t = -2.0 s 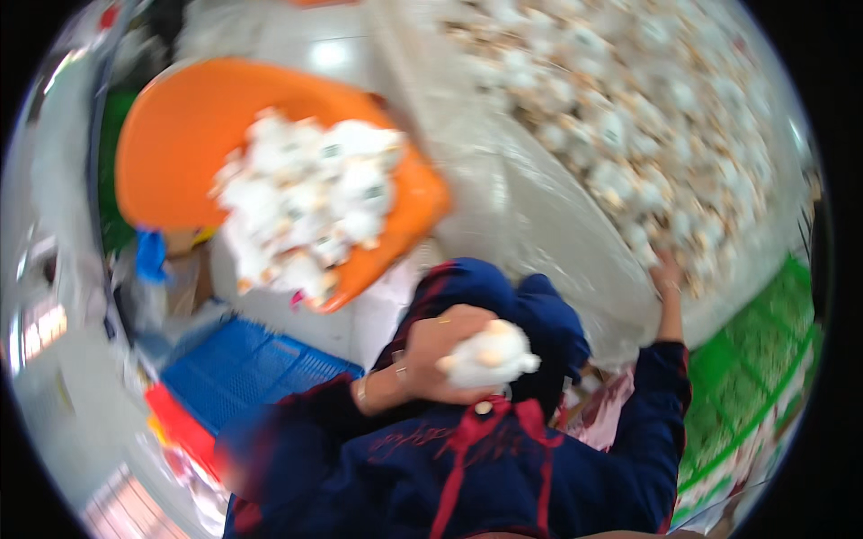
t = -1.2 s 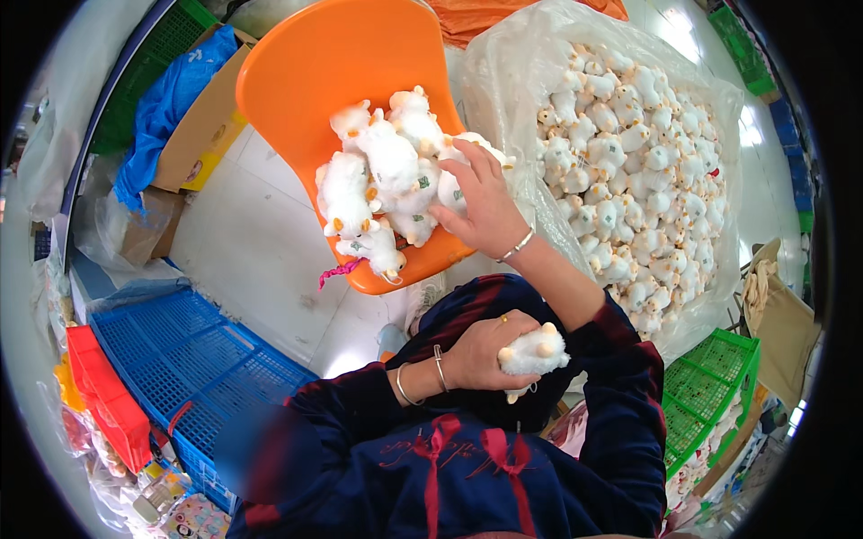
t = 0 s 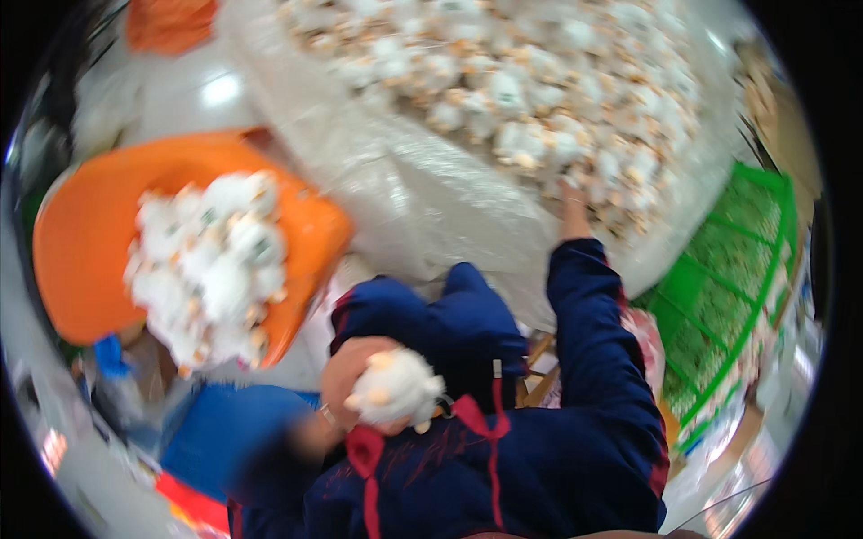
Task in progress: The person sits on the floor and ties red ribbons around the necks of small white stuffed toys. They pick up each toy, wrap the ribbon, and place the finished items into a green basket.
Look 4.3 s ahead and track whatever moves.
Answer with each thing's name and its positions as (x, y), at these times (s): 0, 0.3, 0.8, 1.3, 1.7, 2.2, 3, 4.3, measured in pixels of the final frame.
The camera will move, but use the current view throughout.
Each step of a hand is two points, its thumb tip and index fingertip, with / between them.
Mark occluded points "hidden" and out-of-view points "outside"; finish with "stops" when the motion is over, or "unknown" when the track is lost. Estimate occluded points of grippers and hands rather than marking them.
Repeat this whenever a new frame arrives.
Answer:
white plush toy with orange horns: (396, 388) (431, 380) (397, 441) (405, 434) (396, 425) (400, 414) (409, 421) (410, 407)
white plush toy with orange horns: (576, 175) (536, 150) (234, 369) (226, 334) (229, 341) stops
white plush toy with orange horns: hidden hidden hidden hidden (500, 176) (538, 134) (221, 283) (221, 283)
white plush toy with orange horns: hidden hidden hidden hidden hidden hidden (535, 130) (495, 147)
left hand: (410, 414)/(395, 362) (445, 407)/(418, 350) (413, 460)/(389, 421) (415, 452)/(397, 412) (410, 442)/(387, 403) (413, 434)/(398, 393) (423, 440)/(399, 397) (422, 424)/(405, 382)
right hand: (558, 174)/(571, 180) (536, 171)/(542, 154) (267, 382)/(226, 340) (258, 340)/(229, 310) (472, 99)/(474, 91) (521, 134)/(548, 143) (522, 156)/(536, 150) (505, 173)/(518, 164)

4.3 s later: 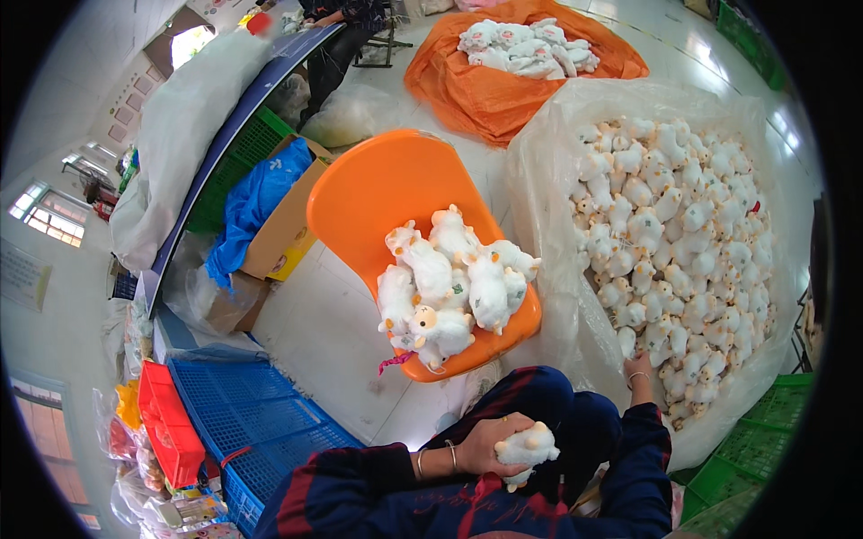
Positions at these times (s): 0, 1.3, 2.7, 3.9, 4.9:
white plush toy with orange horns: (527, 449) (529, 443) (529, 431) (704, 454) (662, 445)
white plush toy with orange horns: (627, 341) (672, 313) (503, 293) stops
left hand: (524, 467)/(539, 427) (524, 459)/(536, 424) (524, 448)/(535, 412) (398, 439)/(399, 438) (470, 384)/(474, 384)
right hand: (626, 362)/(637, 359) (659, 331)/(669, 330) (511, 315)/(520, 307) (694, 479)/(698, 443) (660, 472)/(682, 450)

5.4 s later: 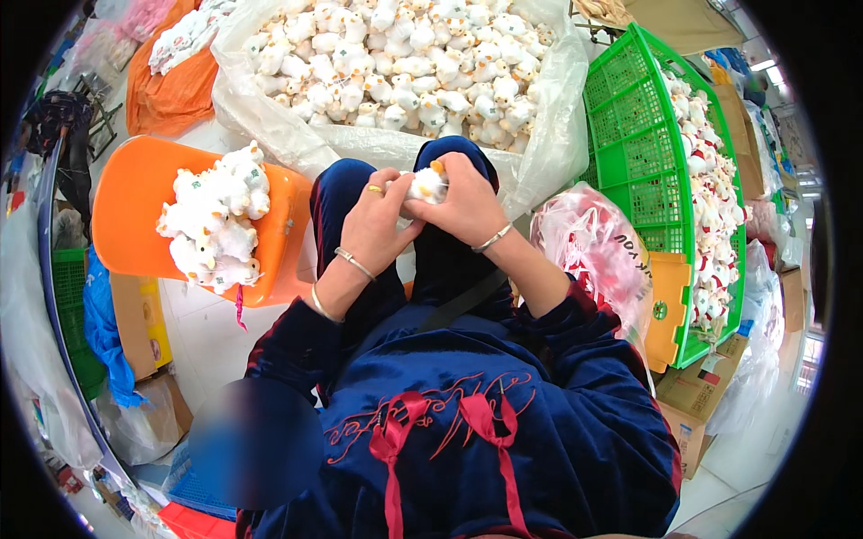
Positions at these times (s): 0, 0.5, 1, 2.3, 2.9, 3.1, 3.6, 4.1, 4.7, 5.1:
white plush toy with orange horns: (425, 187) (370, 184) (370, 186) (351, 180) (357, 179) (358, 182) (368, 183) (364, 182) (375, 186) (375, 186)
plastic bag of red ribbons: (591, 253) (591, 253) (586, 275) (569, 273) (575, 220) (583, 225) (587, 221) (586, 220) (582, 207) (582, 207)
small wooden stool: hidden (525, 291) (525, 291) (510, 318) (527, 266) (527, 258) stops
red ribbon with white ends: hidden hidden hidden hidden hidden hidden hidden hidden (464, 240) (442, 212)
left hand: (416, 219)/(407, 176) (375, 205)/(375, 168) (373, 203)/(373, 166) (361, 196)/(352, 160) (366, 194)/(359, 156) (365, 197)/(359, 160) (365, 207)/(347, 161) (348, 197)/(337, 159) (463, 262)/(468, 251) (427, 243)/(437, 245)
right hand: (413, 206)/(436, 167) (474, 211)/(476, 197) (545, 286)/(572, 270) (557, 335)/(550, 332) (576, 280)/(569, 279) (575, 295)/(573, 307) (568, 215)/(572, 223) (650, 201)/(638, 207) (574, 151)/(553, 168) (517, 147)/(503, 146)

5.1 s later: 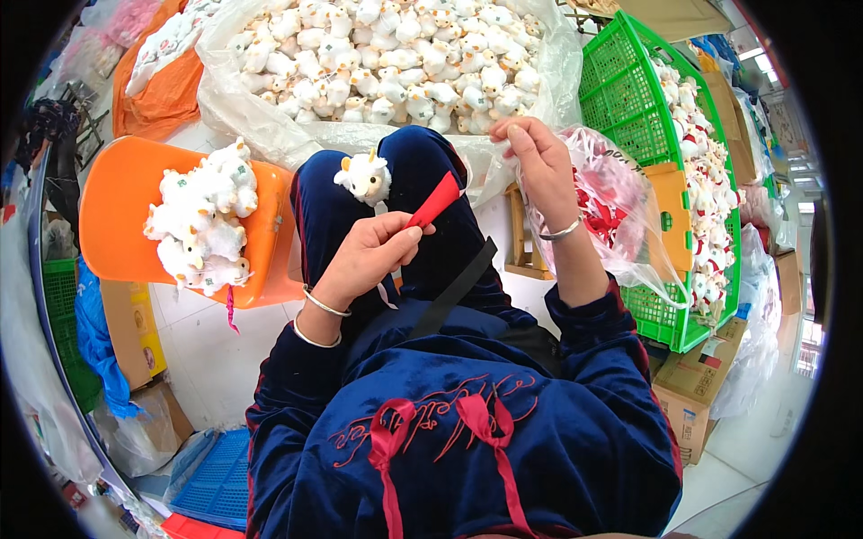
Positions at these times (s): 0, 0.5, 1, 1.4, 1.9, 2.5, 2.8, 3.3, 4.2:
white plush toy with orange horns: (364, 177) (364, 177) (364, 177) (364, 175) (361, 164) (358, 162) (361, 165) (368, 168) (378, 162)
red ribbon with white ends: (434, 201) (418, 255) (358, 147) (350, 160) (342, 175) (354, 176) (371, 154) (380, 152) (385, 146)
left hand: (420, 234)/(430, 235) (410, 264)/(408, 257) (341, 163)/(344, 156) (375, 193)/(356, 178) (365, 176)/(346, 180) (366, 180)/(356, 182) (364, 162)/(359, 166) (380, 149)/(386, 147) (386, 145)/(386, 136)
right hand: (508, 130)/(493, 131) (427, 250)/(430, 249) (378, 138)/(380, 138) (394, 184)/(394, 167) (379, 176)/(389, 163) (385, 169)/(386, 161) (380, 159)/(377, 148) (381, 157)/(378, 153) (402, 107)/(402, 118)

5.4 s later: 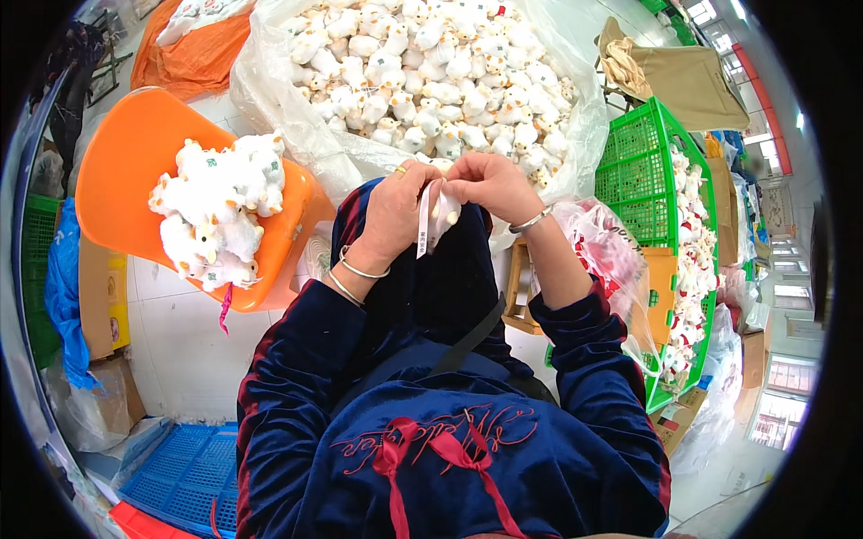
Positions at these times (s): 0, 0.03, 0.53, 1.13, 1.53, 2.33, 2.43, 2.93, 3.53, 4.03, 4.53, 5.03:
red ribbon with white ends: (434, 189) (434, 189) (430, 209) (441, 191) (445, 187) (446, 187) (442, 188) (453, 189) (452, 194) stops
left hand: (438, 184)/(433, 177) (437, 184)/(434, 177) (438, 190)/(437, 183) (435, 199)/(436, 190) (419, 204)/(425, 195) (429, 190)/(426, 185) (430, 191)/(427, 186) (432, 194)/(429, 190) (435, 203)/(432, 199) stops
right hand: (445, 183)/(447, 183) (444, 184)/(447, 184) (433, 185)/(444, 178) (454, 184)/(454, 189) (455, 178)/(454, 183) (450, 181)/(456, 177) (452, 189)/(458, 186) (485, 163)/(490, 166) (462, 176)/(458, 177) (465, 187)/(463, 180) (460, 189)/(464, 186) (486, 164)/(489, 159)

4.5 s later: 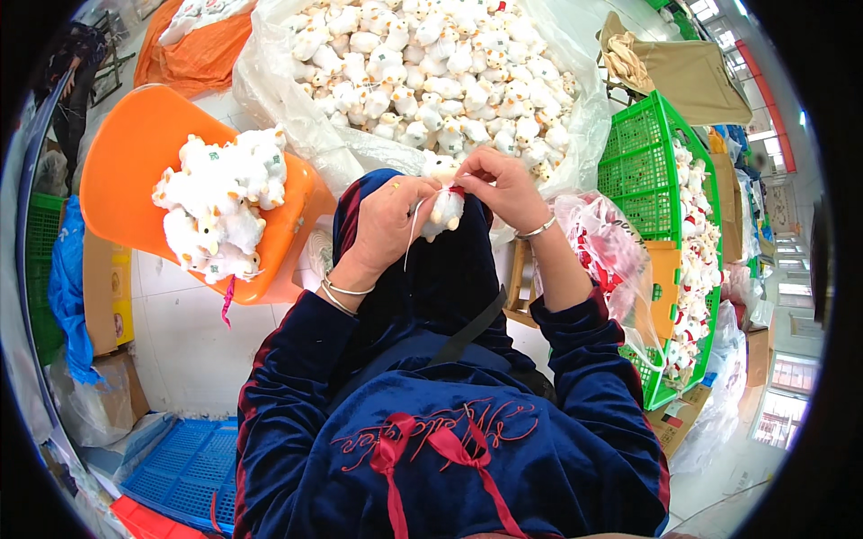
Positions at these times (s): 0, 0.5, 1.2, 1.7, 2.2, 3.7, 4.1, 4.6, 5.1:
red ribbon with white ends: (453, 190) (456, 188) (434, 195) (433, 183) (446, 188) (471, 191) (472, 188) (468, 192) (471, 197)
left hand: (434, 199)/(431, 194) (436, 197)/(432, 192) (432, 199)/(433, 184) (412, 163)/(432, 183) (437, 197)/(437, 192) (459, 190)/(458, 183) (457, 189)/(457, 185) stops
right hand: (459, 181)/(462, 178) (484, 155)/(487, 150) (446, 191)/(448, 183) (447, 193)/(450, 190) (450, 192)/(454, 189) (481, 172)/(474, 178) (479, 187)/(479, 181) (474, 168)/(470, 170) (489, 187)/(478, 204)

